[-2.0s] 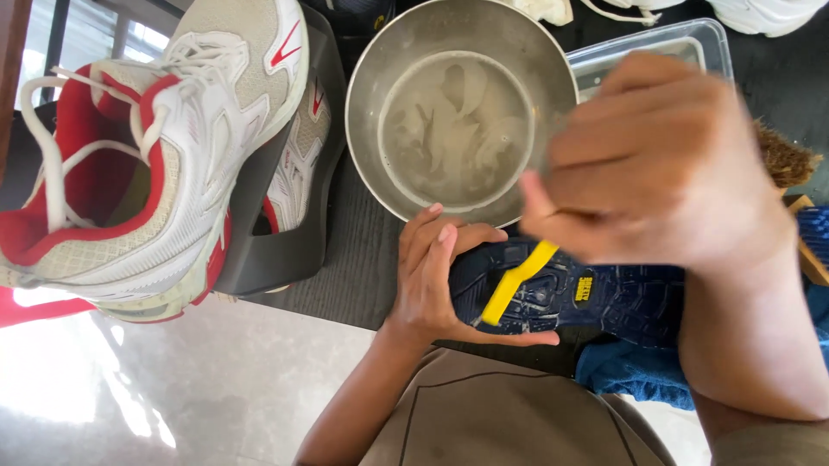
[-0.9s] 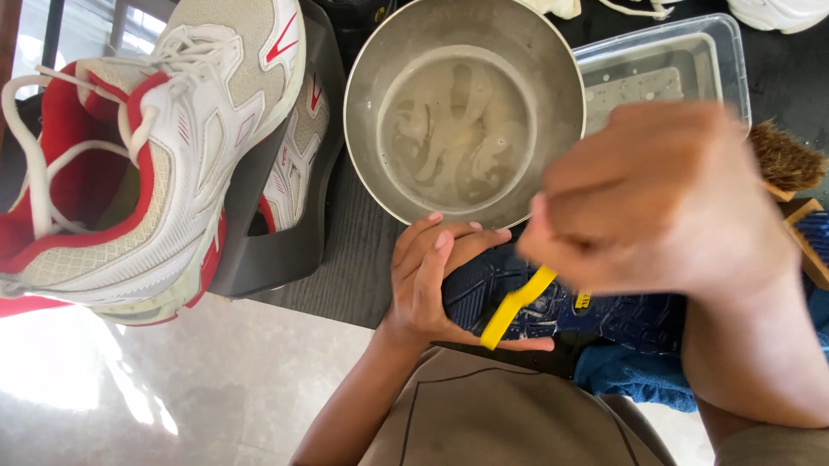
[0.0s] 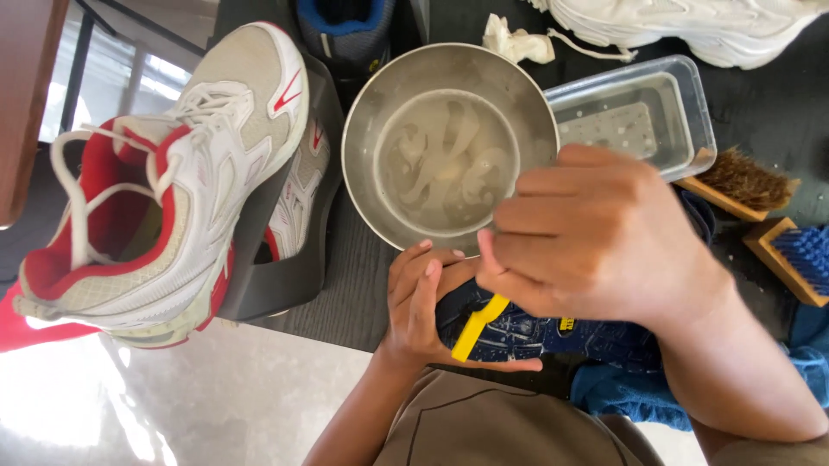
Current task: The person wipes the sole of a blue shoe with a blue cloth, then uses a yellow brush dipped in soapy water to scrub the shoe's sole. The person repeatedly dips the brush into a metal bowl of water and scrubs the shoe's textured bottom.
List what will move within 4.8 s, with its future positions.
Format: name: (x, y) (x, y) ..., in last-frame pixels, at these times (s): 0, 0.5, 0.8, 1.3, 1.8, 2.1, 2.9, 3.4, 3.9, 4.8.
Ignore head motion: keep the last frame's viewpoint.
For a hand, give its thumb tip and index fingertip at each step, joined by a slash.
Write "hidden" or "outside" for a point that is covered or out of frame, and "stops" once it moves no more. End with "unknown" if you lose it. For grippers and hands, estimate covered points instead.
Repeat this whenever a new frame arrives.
yellow cleaning brush: (492, 309) (525, 277) (553, 271) (530, 180) (488, 162) (496, 164) (612, 283) (561, 313) (557, 307) (609, 286)
navy blue shoe with treaded sole: (567, 331) (570, 315) (573, 313) (577, 308) (578, 297) (579, 300) (590, 315) (586, 327) (586, 325) (595, 313)
left hand: (541, 365)/(432, 270) (547, 361)/(459, 261) (548, 361)/(493, 272) (547, 359)/(492, 267) (553, 344)/(526, 259) (552, 348)/(534, 256) (551, 349)/(530, 268) (556, 347)/(531, 264) stops
right hand: (476, 228)/(528, 263) (515, 175)/(573, 238) (538, 168)/(606, 226) (547, 155)/(578, 163) (516, 156)/(534, 168) (498, 149)/(545, 145) (640, 216)/(669, 253) (595, 247)/(608, 282) (600, 247)/(607, 285) (654, 232)/(678, 264)

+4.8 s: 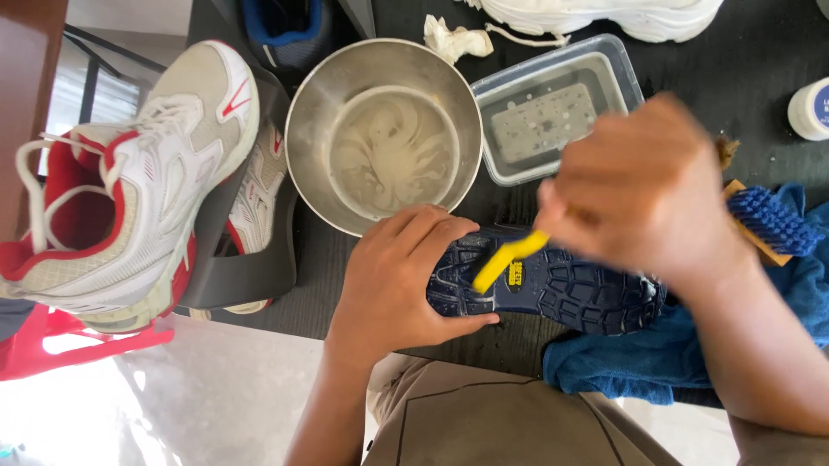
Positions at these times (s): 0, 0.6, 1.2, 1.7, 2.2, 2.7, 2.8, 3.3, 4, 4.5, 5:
yellow cleaning brush: (528, 245) (529, 234) (544, 258) (542, 266) (524, 282) (530, 268) (518, 292) (539, 242) (554, 235) (530, 282) (551, 143)
left hand: (503, 314)/(469, 233) (503, 319)/(470, 232) (467, 287)/(471, 234) (457, 264)/(467, 233) (453, 258)/(467, 233) (454, 257)/(466, 234) (453, 256)/(465, 233) (455, 254)/(467, 233) (453, 255)/(465, 235) (453, 258)/(467, 233) (459, 267)/(465, 234)
right hand: (551, 186)/(595, 221) (537, 161)/(583, 202) (563, 192)/(600, 227) (564, 197)/(599, 237) (535, 220)/(571, 246) (549, 201)/(582, 237) (515, 229)/(564, 255) (535, 175)/(567, 209) (553, 157)/(603, 198) (516, 213)/(561, 240) (599, 148)/(618, 125)

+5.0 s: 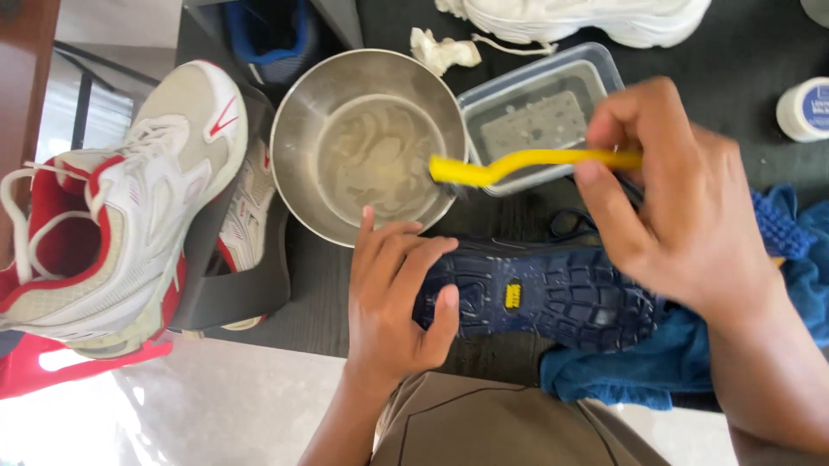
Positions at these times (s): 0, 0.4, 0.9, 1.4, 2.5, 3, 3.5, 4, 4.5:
yellow cleaning brush: (538, 157) (453, 192) (423, 161) (434, 179) (518, 281) (529, 274) (499, 283) (532, 261) (565, 258)
navy blue shoe with treaded sole: (528, 294) (504, 283) (490, 264) (489, 262) (503, 268) (505, 274) (507, 269) stops
left hand: (449, 284)/(455, 249) (462, 350)/(411, 247) (462, 333)/(397, 252) (458, 332)/(397, 251) (494, 326)/(406, 268) (491, 329)/(407, 272) (494, 327)/(405, 269) (494, 326)/(405, 258) (495, 315)/(448, 242)
right hand: (584, 162)/(603, 138) (490, 208)/(488, 195) (458, 174)/(449, 170) (451, 178)/(455, 181) (555, 287)/(548, 270) (579, 269)/(565, 267) (543, 287)/(530, 277) (576, 256)/(566, 250) (595, 255)/(592, 238)

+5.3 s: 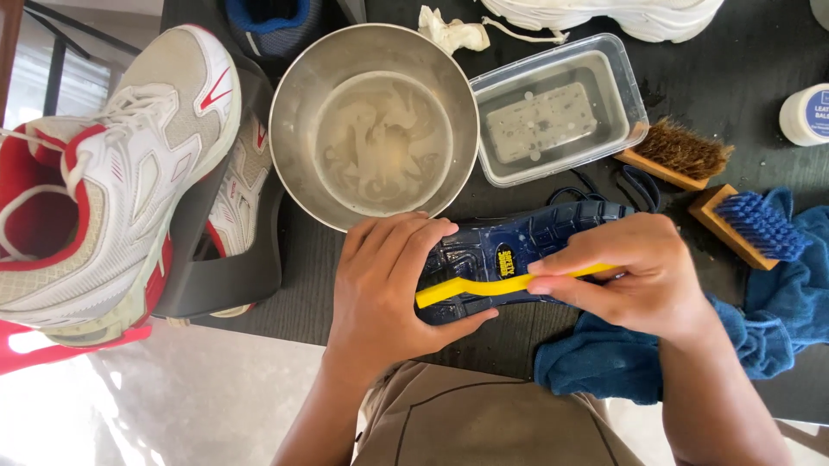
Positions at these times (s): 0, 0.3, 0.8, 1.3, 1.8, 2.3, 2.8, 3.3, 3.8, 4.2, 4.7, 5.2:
yellow cleaning brush: (514, 283) (533, 282) (531, 280) (538, 275) (511, 285) (586, 272) (571, 272) (633, 238) (603, 210) (476, 151) (441, 136) (623, 243)
navy blue shoe with treaded sole: (517, 260) (517, 259) (518, 257) (518, 260) (520, 263) (522, 261) (521, 264) (528, 264) (533, 265) (517, 260) (493, 242) (531, 252)
left hand: (500, 304)/(452, 231) (501, 303)/(452, 230) (499, 303)/(454, 230) (502, 304)/(455, 229) (502, 308)/(455, 231) (502, 305)/(457, 232) (500, 306)/(457, 232) (498, 308)/(471, 226) (503, 315)/(477, 219) (499, 310)/(456, 218) (479, 289)/(440, 213) (520, 300)/(504, 229)
right hand: (533, 293)/(532, 274) (557, 289)/(556, 267) (561, 290)/(553, 273) (570, 280)/(566, 271) (529, 292)/(533, 273) (610, 277)/(615, 256) (591, 267)/(589, 255) (654, 232)/(651, 221) (630, 203)/(623, 198) (501, 174)/(508, 138) (458, 153)/(462, 144) (679, 227)/(662, 227)

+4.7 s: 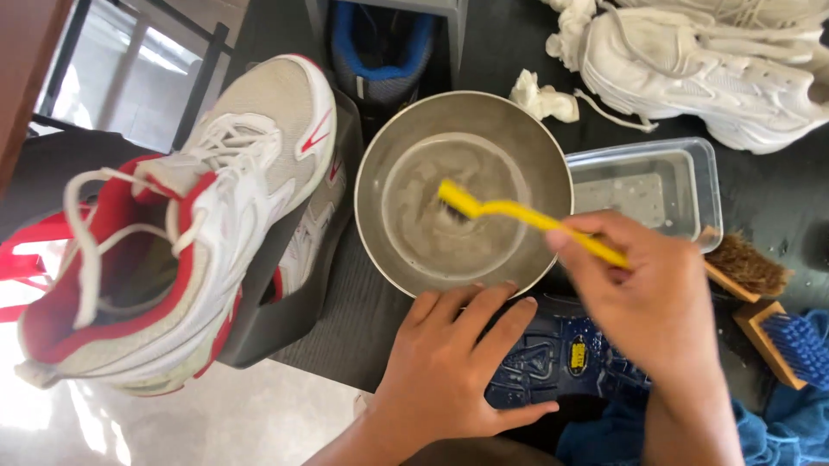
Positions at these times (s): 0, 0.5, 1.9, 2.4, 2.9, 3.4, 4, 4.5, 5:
yellow cleaning brush: (534, 219) (693, 362) (711, 420) (641, 405) (672, 398) (690, 383) (720, 368) (754, 386) (686, 427)
navy blue shoe with treaded sole: (583, 353) (617, 369) (597, 367) (594, 367) (587, 373) stops
left hand: (561, 399)/(527, 306) (602, 420)/(592, 338) (586, 403)/(576, 332) (590, 405)/(570, 332) (582, 407)/(568, 331) (592, 408)/(569, 332) (587, 410)/(565, 334) stops
right hand: (551, 244)/(552, 230) (758, 366)/(735, 356) (788, 413)/outside (710, 389)/(702, 443) (760, 406)/(742, 453) (789, 374)/(765, 430) (815, 350)/(799, 415) outside (756, 395)/(765, 453)

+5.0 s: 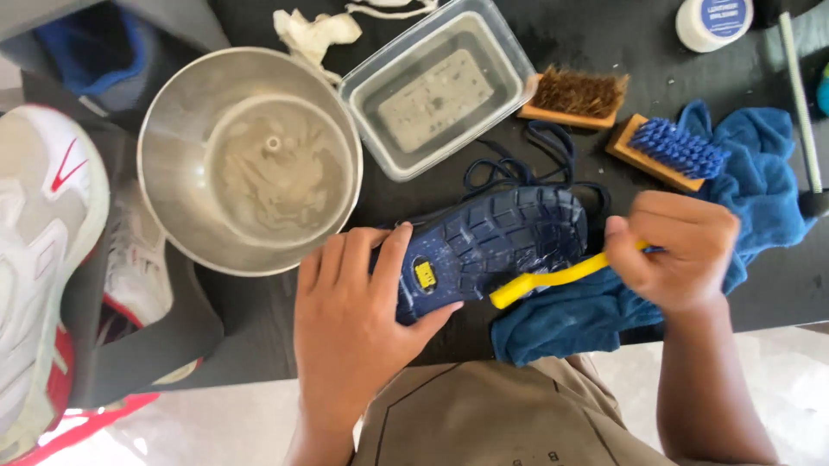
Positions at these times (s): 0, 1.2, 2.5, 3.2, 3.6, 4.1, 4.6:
yellow cleaning brush: (573, 273) (629, 213) (605, 248) (575, 294) (565, 306) (611, 289) (594, 258)
navy blue shoe with treaded sole: (442, 265) (460, 270) (460, 271) (460, 274) (457, 276) (458, 278) (440, 291)
left hand: (457, 297)/(403, 233) (483, 304)/(460, 224) (486, 311)/(461, 223) (485, 314)/(459, 225) (486, 314)/(447, 242) (470, 312)/(451, 244) (428, 331)/(419, 252)
right hand: (616, 211)/(648, 262) (695, 171)/(702, 234) (664, 196)/(676, 256) (641, 246)/(658, 303) (635, 267)/(634, 322) (699, 258)/(702, 326) (600, 296)/(633, 256)

